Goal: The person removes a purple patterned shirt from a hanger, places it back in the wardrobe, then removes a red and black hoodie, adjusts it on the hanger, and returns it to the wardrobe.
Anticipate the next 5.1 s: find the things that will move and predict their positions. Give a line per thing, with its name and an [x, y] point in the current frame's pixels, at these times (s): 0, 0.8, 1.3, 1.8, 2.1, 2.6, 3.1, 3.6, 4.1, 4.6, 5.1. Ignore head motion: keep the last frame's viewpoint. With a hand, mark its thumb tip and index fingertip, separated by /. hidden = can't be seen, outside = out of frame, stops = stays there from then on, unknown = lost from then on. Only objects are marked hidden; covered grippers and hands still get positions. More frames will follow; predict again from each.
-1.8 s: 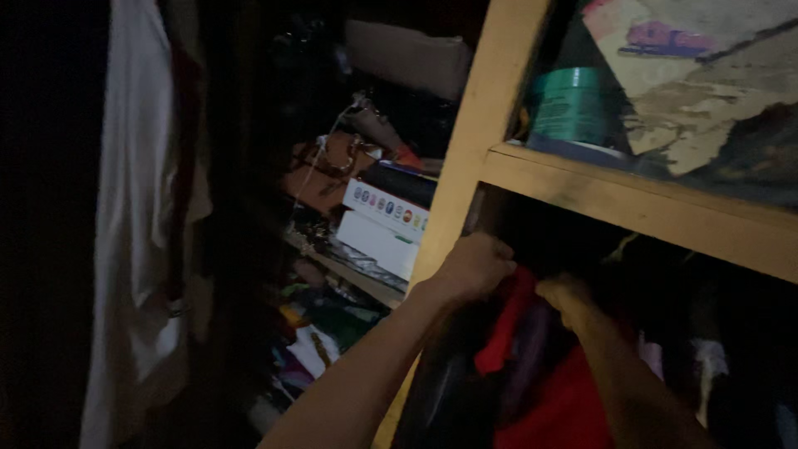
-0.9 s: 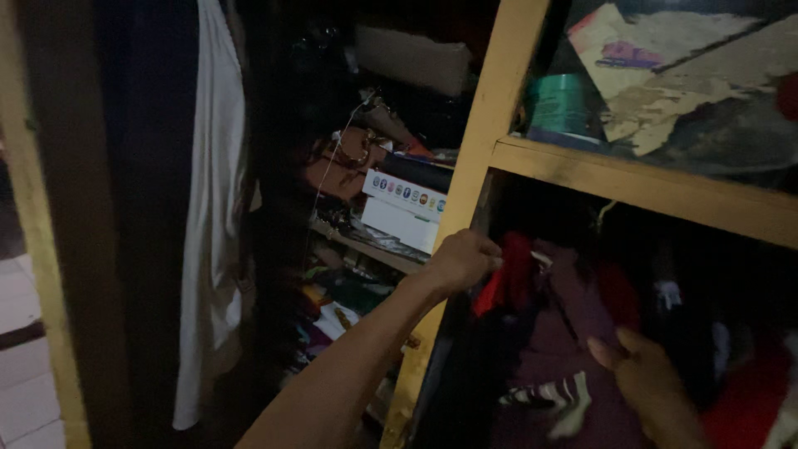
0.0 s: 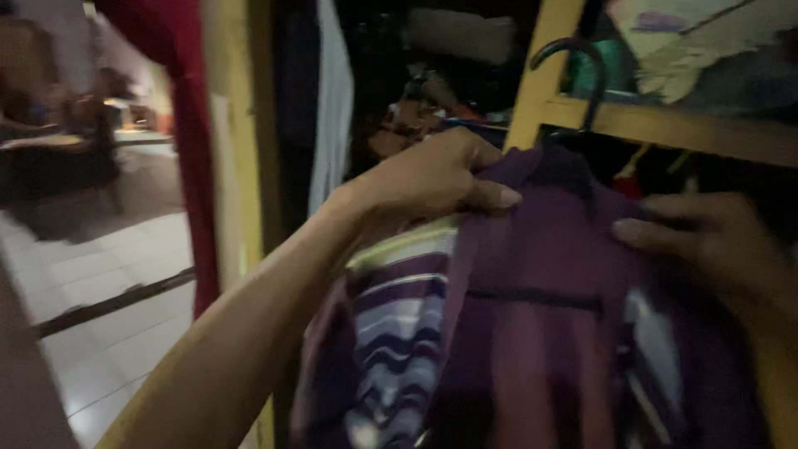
purple striped shirt on a black hanger: [536, 331] [373, 285] [351, 298] [375, 301] [318, 335] [336, 385] [357, 374] [365, 377] [373, 388] [370, 386] [367, 394]
left hand: [510, 203]/[508, 201] [331, 127]/[329, 136] [304, 145]/[299, 154] [352, 145]/[337, 149] [283, 162]/[265, 145] [368, 288]/[359, 286] [374, 279]/[364, 273] [347, 276]/[337, 257] [338, 276]/[329, 268] [340, 274]/[333, 268] [344, 283]/[333, 272]
right hand: [623, 230]/[621, 228] [405, 294]/[419, 276] [422, 296]/[431, 284] [319, 365]/[340, 336] [365, 318]/[361, 317] [384, 250]/[379, 248] [425, 294]/[393, 268] [452, 318]/[455, 313] [457, 311]/[442, 317] [460, 329]/[440, 321] [445, 341]/[435, 315]

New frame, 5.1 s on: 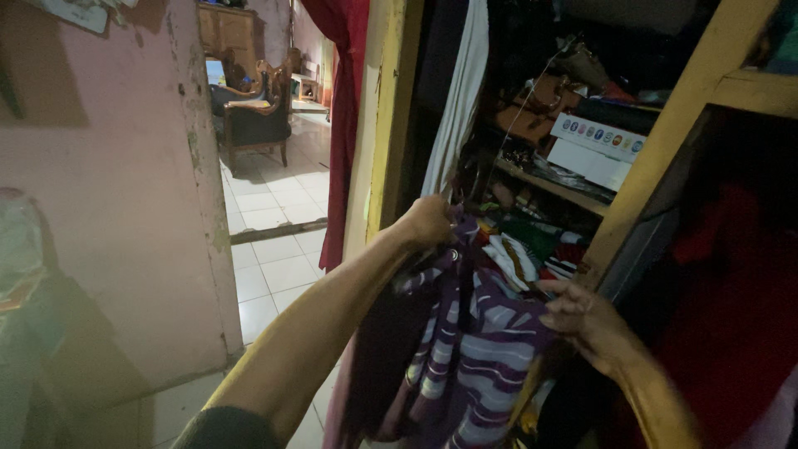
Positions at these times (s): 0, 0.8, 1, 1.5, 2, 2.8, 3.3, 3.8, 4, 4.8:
purple striped shirt on a black hanger: [455, 343] [472, 357] [469, 357] [467, 354] [488, 350] [494, 339] [494, 337] [495, 348] [494, 353] [470, 328]
left hand: [453, 241]/[445, 229] [514, 269]/[516, 258] [519, 268]/[513, 251] [532, 264]/[525, 247] [532, 268]/[551, 240] [542, 234]/[538, 232] [548, 224]/[543, 226] [546, 233]/[538, 232] [550, 243]/[548, 238] [514, 235]/[519, 226]
right hand: [544, 314]/[539, 289] [520, 269]/[514, 265] [520, 274]/[515, 269] [529, 265]/[528, 255] [555, 249]/[554, 242] [557, 236]/[556, 224] [563, 232]/[565, 230] [558, 243]/[560, 242] [560, 241]/[561, 242] [597, 253]/[599, 247]

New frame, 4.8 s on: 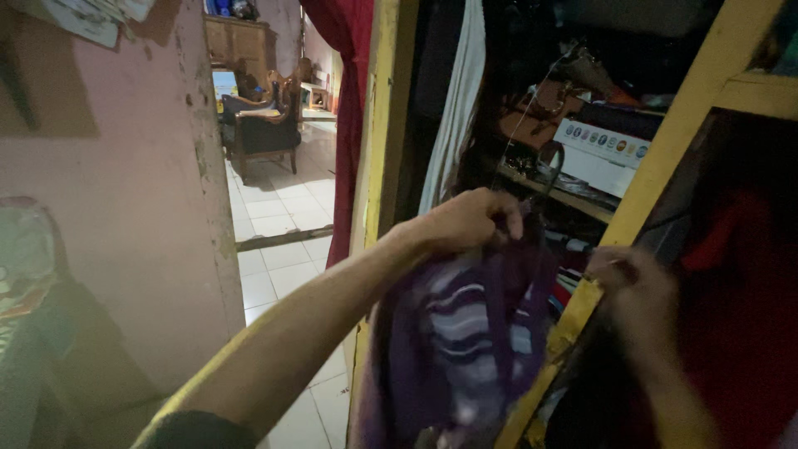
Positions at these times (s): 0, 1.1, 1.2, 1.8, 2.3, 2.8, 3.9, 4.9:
purple striped shirt on a black hanger: [461, 337] [467, 329] [450, 317] [421, 257] [457, 216] [441, 194] [527, 309] [691, 355]
left hand: [505, 242]/[511, 233] [470, 184]/[467, 194] [454, 170]/[454, 181] [396, 69]/[395, 81] [416, 28]/[419, 40] [430, 17]/[427, 25] [548, 171]/[537, 177] [752, 279]/[745, 281]
right hand: [591, 261]/[594, 254] [554, 264]/[575, 263] [554, 272]/[579, 258] [586, 189]/[589, 193] [607, 99]/[597, 114] [554, 109]/[566, 111] [644, 75]/[615, 101] [794, 361]/[789, 380]

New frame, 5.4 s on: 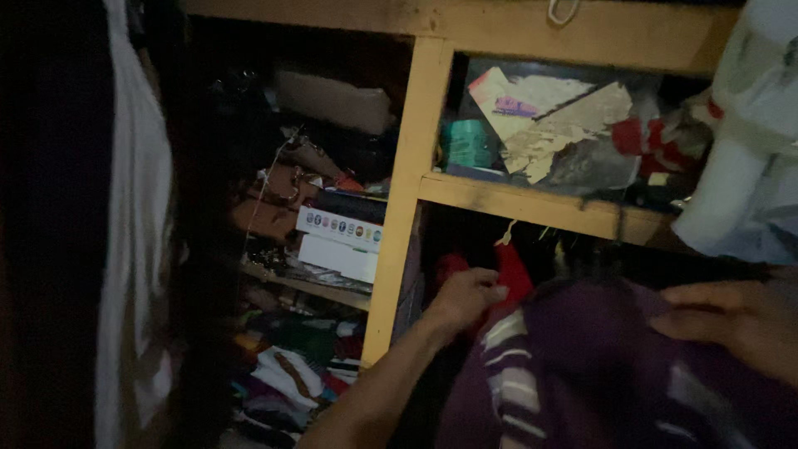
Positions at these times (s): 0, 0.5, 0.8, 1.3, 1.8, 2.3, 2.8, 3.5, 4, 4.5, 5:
purple striped shirt on a black hanger: [586, 374] [494, 313] [491, 287] [465, 286] [480, 288] [488, 293] [492, 291] [476, 293] stops
red and black hoodie on a pink hanger: [451, 277] [449, 262] [432, 300] [431, 303] [441, 311] [448, 303] [443, 313] [441, 303] [447, 279] [455, 274] [467, 332]
left hand: [505, 289]/[499, 279] [465, 271]/[450, 274] [447, 280]/[443, 281] [438, 288]/[438, 283] [451, 287]/[442, 289] [458, 271]/[446, 274] [461, 282]/[450, 277] [451, 284]/[444, 287] [453, 289]/[446, 292] [453, 293]/[447, 296] [460, 331]/[433, 347]
right hand: [653, 316]/[656, 311] [506, 301]/[500, 302] [493, 253]/[497, 253] [471, 268]/[475, 269] [489, 263]/[489, 254] [490, 270]/[492, 255] [493, 274]/[492, 266] [473, 242]/[471, 229] [458, 217]/[460, 215] [469, 206]/[467, 208] [476, 225]/[469, 239]

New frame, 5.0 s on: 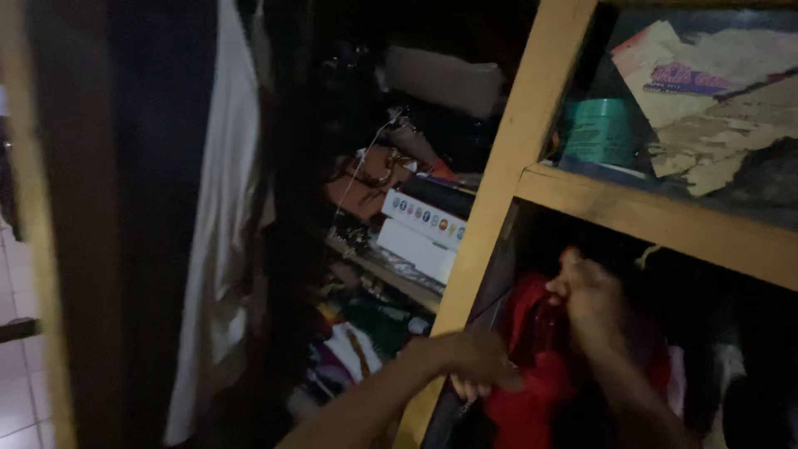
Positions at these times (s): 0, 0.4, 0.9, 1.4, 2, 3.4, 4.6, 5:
red and black hoodie on a pink hanger: [530, 387] outside hidden hidden outside outside hidden hidden
left hand: [521, 382]/[484, 390] [491, 345]/[455, 287] unknown
right hand: [571, 254]/[558, 269] outside unknown

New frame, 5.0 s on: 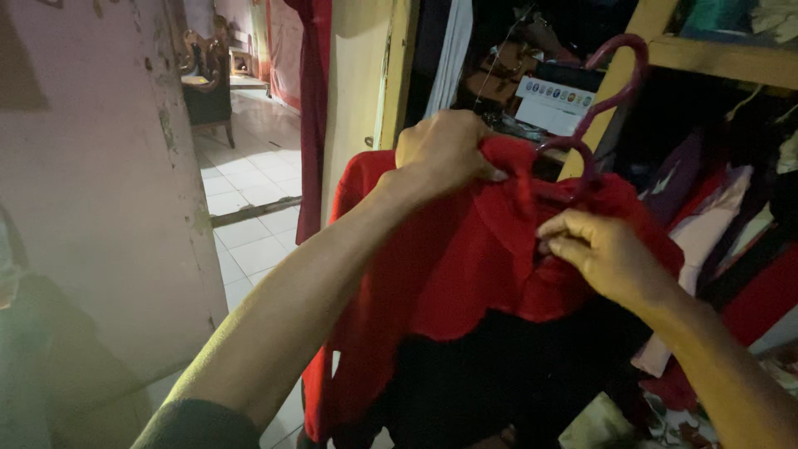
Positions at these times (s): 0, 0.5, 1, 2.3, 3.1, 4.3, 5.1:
red and black hoodie on a pink hanger: [493, 312] [486, 301] [479, 308] [489, 313] [497, 300] [505, 325] [499, 341]
left hand: [502, 180]/[478, 153] [483, 162]/[466, 137] [477, 162]/[454, 136] [488, 168]/[464, 143] [475, 170]/[464, 146] [488, 195]/[478, 199] [494, 247]/[484, 236]
right hand: [547, 243]/[535, 234] [533, 217]/[531, 209] [522, 222]/[524, 213] [507, 251]/[543, 248] [586, 200]/[589, 182] [568, 243]/[574, 212] [649, 257]/[648, 231]

